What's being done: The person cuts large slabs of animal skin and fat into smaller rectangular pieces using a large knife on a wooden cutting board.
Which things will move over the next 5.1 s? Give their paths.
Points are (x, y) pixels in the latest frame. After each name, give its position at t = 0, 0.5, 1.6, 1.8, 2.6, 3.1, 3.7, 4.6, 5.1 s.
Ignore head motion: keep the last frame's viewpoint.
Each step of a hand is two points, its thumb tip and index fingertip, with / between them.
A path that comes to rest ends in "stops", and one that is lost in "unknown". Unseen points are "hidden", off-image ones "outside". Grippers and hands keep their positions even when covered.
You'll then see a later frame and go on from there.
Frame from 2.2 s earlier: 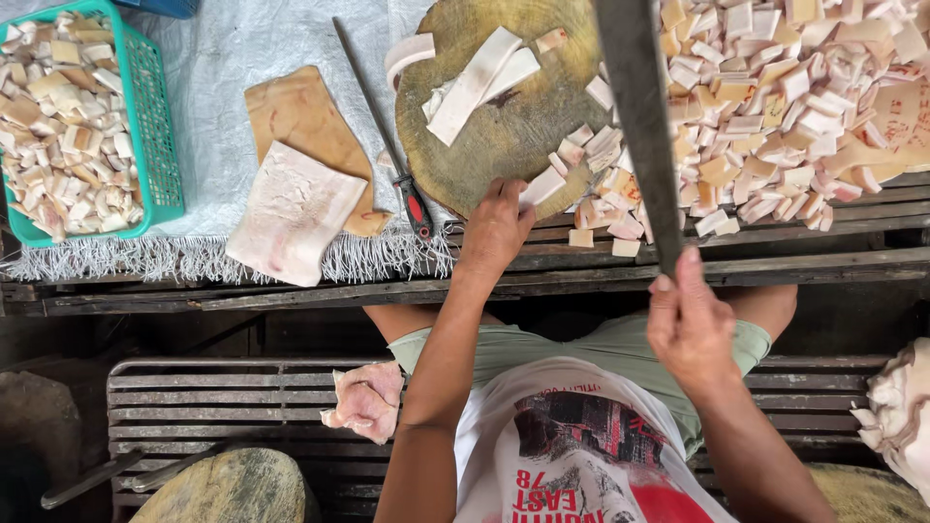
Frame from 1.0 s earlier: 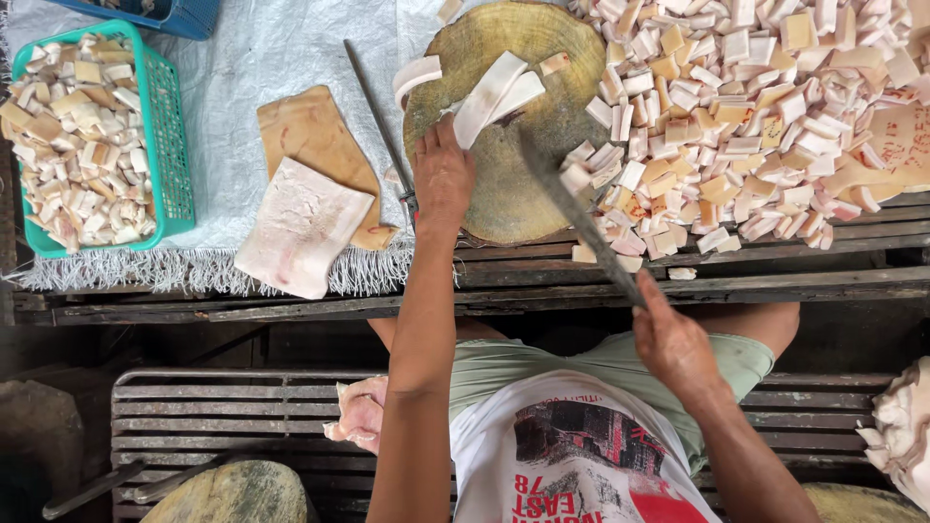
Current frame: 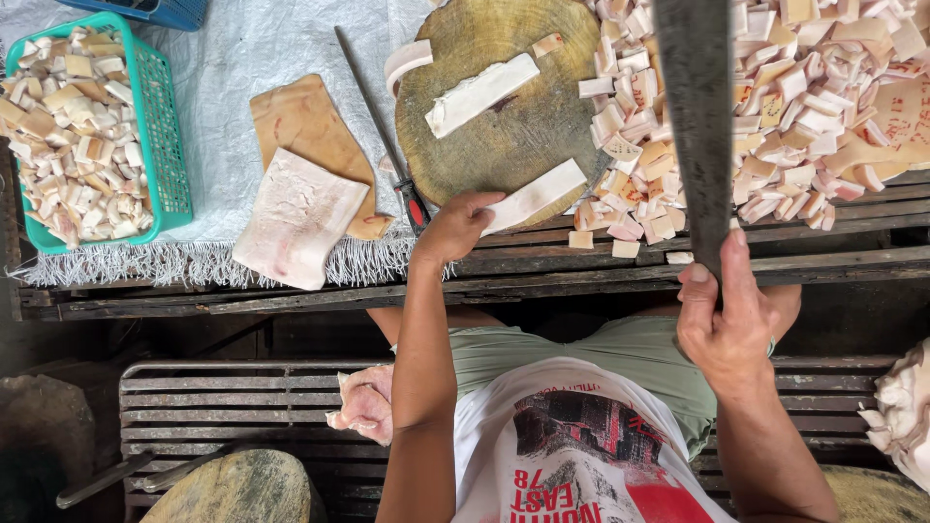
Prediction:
large machete-style knife: (702, 145) (669, 145) (622, 148) (575, 188) (602, 161) (585, 169) (546, 208) (626, 157) (625, 167)
ragged white strip of pork skin: (482, 94) (482, 94) (482, 94) (482, 94) (482, 94) (482, 94) (482, 94) (500, 92) (534, 187)
left hand: (493, 212)/(502, 195) (504, 232)/(494, 190) (518, 228)/(502, 184) (519, 225)/(504, 179) (540, 219)/(516, 174) (533, 220)/(519, 190) (516, 215)/(495, 189) (503, 134)/(479, 97) (512, 222)/(516, 187)
right hand: (705, 273)/(741, 234) (686, 282)/(712, 239) (648, 285)/(667, 244) (632, 292)/(629, 238) (635, 287)/(650, 250) (621, 308)/(627, 260) (605, 319)/(598, 265) (669, 249)/(671, 204) (660, 267)/(667, 224)

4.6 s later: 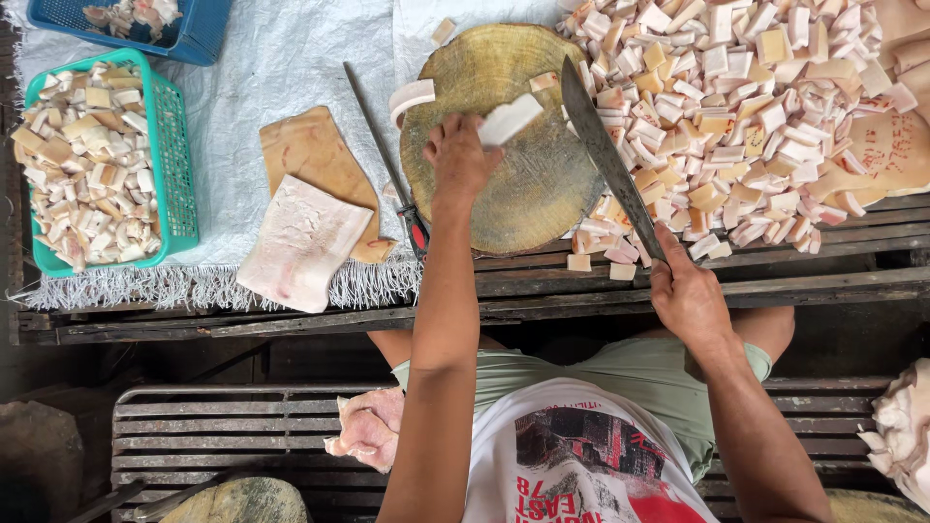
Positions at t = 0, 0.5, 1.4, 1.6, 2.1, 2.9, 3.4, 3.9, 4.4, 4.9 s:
large machete-style knife: (619, 182) (619, 191) (592, 179) (590, 183) (585, 188) (551, 212) (540, 218) (539, 220) (545, 238) (561, 144)
ragged white strip of pork skin: (501, 123) (534, 212) (535, 216) (530, 209) (532, 212) (527, 215) (523, 219) (520, 226) hidden hidden
curved strip of pork skin: (410, 96) (410, 96) (410, 96) (410, 96) (410, 96) (410, 96) (410, 96) (410, 96) (410, 96) (425, 76)
left hand: (502, 159)/(479, 125) (511, 243)/(515, 209) (505, 254)/(503, 238) (505, 253)/(504, 237) (512, 251)/(510, 236) (522, 246)/(517, 233) (525, 247)/(517, 238) (528, 252)/(509, 238) (425, 156)/(426, 136) (437, 100)/(424, 77)
right hand: (662, 269)/(663, 226) (654, 286)/(660, 245) (635, 298)/(642, 257) (639, 289)/(639, 241) (636, 297)/(636, 246) (610, 311)/(600, 267) (603, 319)/(594, 273) (603, 331)/(595, 277) (610, 317)/(603, 273) (602, 243)/(607, 201)

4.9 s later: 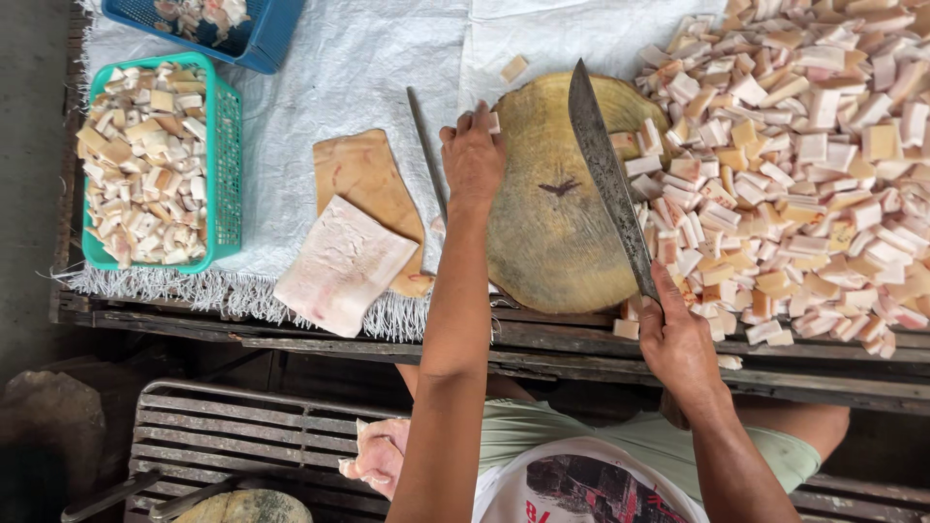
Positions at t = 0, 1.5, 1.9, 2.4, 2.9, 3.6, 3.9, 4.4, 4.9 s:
large machete-style knife: (618, 200) (699, 259) (653, 258) (658, 252) (646, 252) (558, 259) (491, 262) (412, 253) (350, 255)
curved strip of pork skin: (491, 123) (580, 287) (576, 292) (575, 288) (571, 285) hidden hidden hidden hidden
pale slab of pork skin and fat: (344, 266) (344, 266) (344, 266) (344, 266) (344, 266) (344, 266) (344, 266) (283, 273) (293, 272)
left hand: (492, 137)/(481, 112) (546, 297)/(541, 275) (549, 298)/(546, 276) (560, 294)/(554, 273) (567, 293)/(553, 270) (515, 276)/(508, 271) (434, 273)/(426, 268) (376, 266)/(366, 250) (320, 276)/(259, 318)
right hand: (648, 309)/(659, 266) (709, 389)/(737, 356) (693, 391)/(707, 347) (688, 391)/(711, 356) (682, 389)/(702, 354) (612, 368)/(614, 323) (550, 352)/(546, 310) (472, 327)/(465, 291) (407, 316)/(400, 280)

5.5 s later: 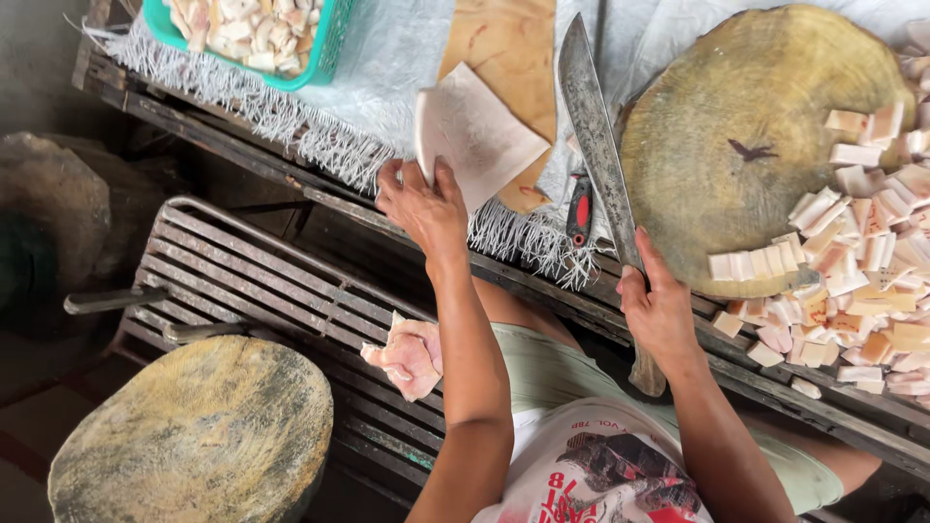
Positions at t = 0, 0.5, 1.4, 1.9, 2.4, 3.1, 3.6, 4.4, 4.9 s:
large machete-style knife: (607, 174) (644, 181) outside outside (821, 278) (865, 276) (830, 249) (851, 254) (835, 282)
pale slab of pork skin and fat: (472, 138) (578, 196) outside outside (735, 227) (764, 237) (732, 227) stops
left hand: (440, 168)/(425, 171) (573, 187)/(567, 174) outside outside (683, 217)/(669, 194) (732, 235)/(685, 181) (766, 260)/(793, 263) (806, 263)/(822, 263) (735, 317)/(764, 262)
right hand: (628, 273)/(641, 231) (664, 297)/(681, 252) outside outside (796, 396)/(837, 356) (837, 357)/(863, 314) (821, 327)/(815, 277) (823, 350)/(816, 309) (809, 390)/(843, 352)

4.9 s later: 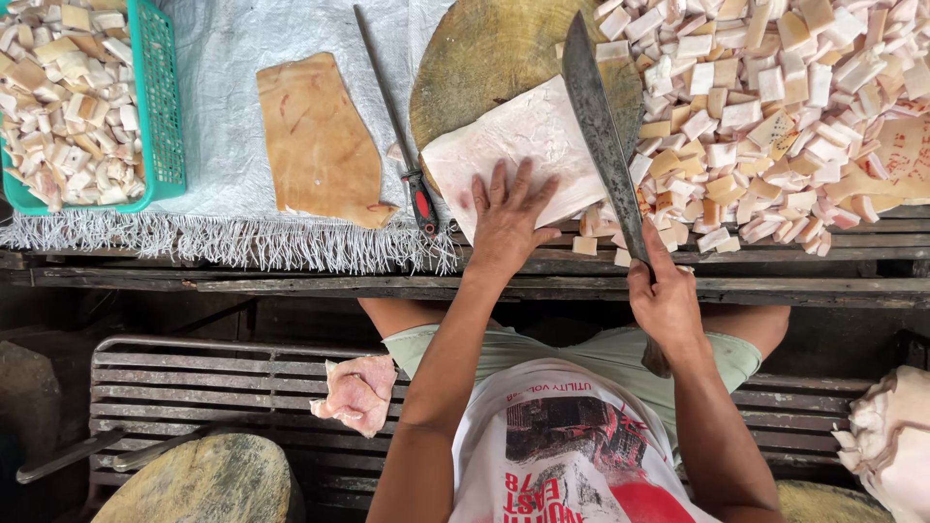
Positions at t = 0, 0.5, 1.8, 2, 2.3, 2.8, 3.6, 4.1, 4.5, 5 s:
large machete-style knife: (613, 167) (590, 177) (598, 187) (590, 171) (608, 217) (575, 176) (582, 168) (590, 170) (611, 170) (576, 176)
pale slab of pork skin and fat: (516, 160) (509, 154) (516, 148) (515, 145) (502, 158) (507, 189) (505, 171) (506, 177) (493, 172) (490, 174)
left hand: (558, 235)/(554, 177) (546, 225)/(540, 195) (515, 209)/(520, 187) (524, 187)/(534, 168) (514, 198)/(515, 181) (531, 228)/(528, 211) (500, 208)/(498, 193) (505, 205)/(501, 195) (485, 195)/(484, 187) (469, 201)/(468, 190)
right hand: (641, 269)/(650, 223) (628, 285)/(632, 240) (631, 292)/(636, 244) (631, 286)/(635, 237) (654, 319)/(656, 276) (608, 280)/(615, 232) (618, 274)/(620, 222) (611, 272)/(627, 226) (627, 278)/(644, 235) (602, 275)/(611, 225)

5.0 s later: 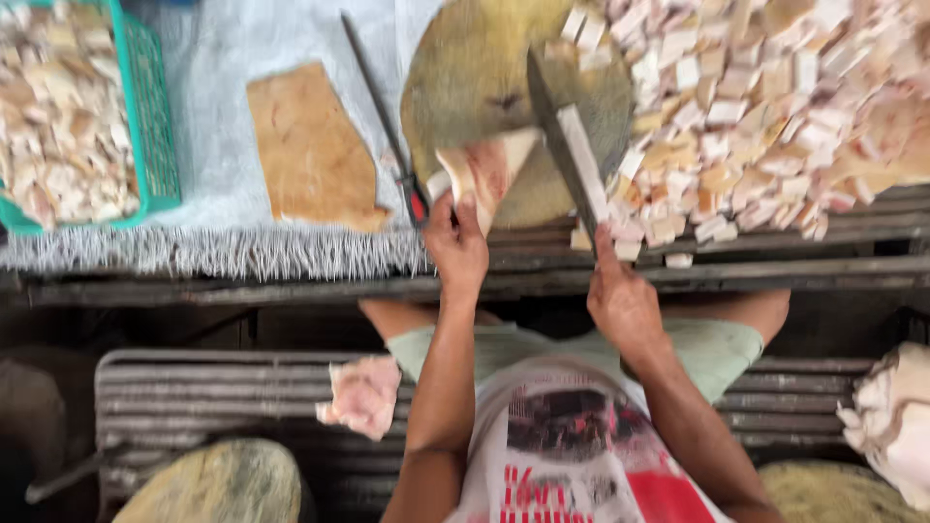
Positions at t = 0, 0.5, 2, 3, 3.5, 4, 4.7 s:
large machete-style knife: (570, 167) (689, 129) (620, 141) (559, 181) (559, 184) (576, 175) (547, 150)
pale slab of pork skin and fat: (482, 170) (522, 152) (521, 171) (494, 161) (497, 160) (494, 179) (490, 177)
left hand: (463, 198)/(462, 188) (582, 191)/(577, 170) (484, 178)/(415, 159) (494, 199)/(463, 191) (496, 205)/(467, 197) (501, 223)/(478, 204) (499, 228)/(472, 206)
right hand: (601, 266)/(607, 214) (672, 249)/(701, 199) (633, 253)/(655, 207) (613, 278)/(608, 236) (619, 293)/(615, 245) (622, 285)/(627, 240) (596, 264)/(595, 212)

